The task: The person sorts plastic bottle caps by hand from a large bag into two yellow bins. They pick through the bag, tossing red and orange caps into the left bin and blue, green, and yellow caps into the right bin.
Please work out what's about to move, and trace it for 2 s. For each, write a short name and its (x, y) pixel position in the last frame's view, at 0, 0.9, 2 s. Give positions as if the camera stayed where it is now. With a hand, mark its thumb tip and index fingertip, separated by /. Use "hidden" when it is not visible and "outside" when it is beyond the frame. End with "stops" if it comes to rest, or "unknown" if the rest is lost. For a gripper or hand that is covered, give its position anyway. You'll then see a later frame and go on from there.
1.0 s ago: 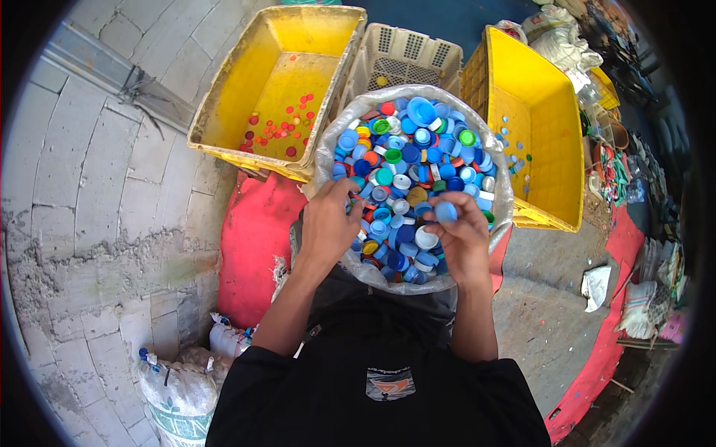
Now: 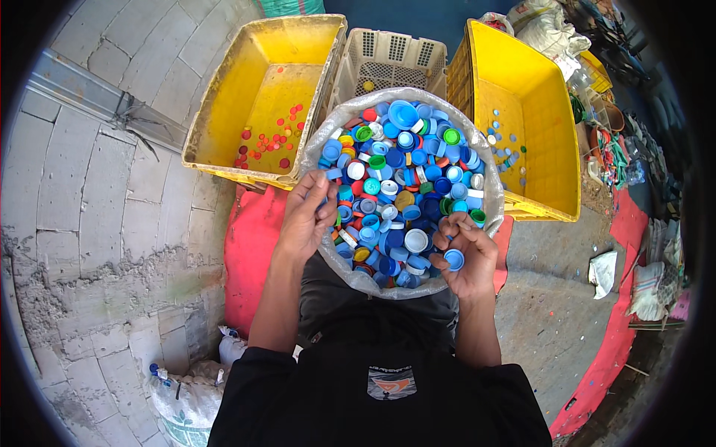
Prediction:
light blue bottle cap: (453, 259) hidden (440, 220)
light blue bottle cap: (333, 174) (305, 207) (399, 163)
light blue bottle cap: hidden (336, 151) (426, 194)
left hand: (324, 180)/(331, 173) (303, 182)/(307, 184) (409, 168)/(408, 166)
right hand: (462, 224)/(456, 217) (342, 145)/(346, 135) (427, 193)/(416, 186)

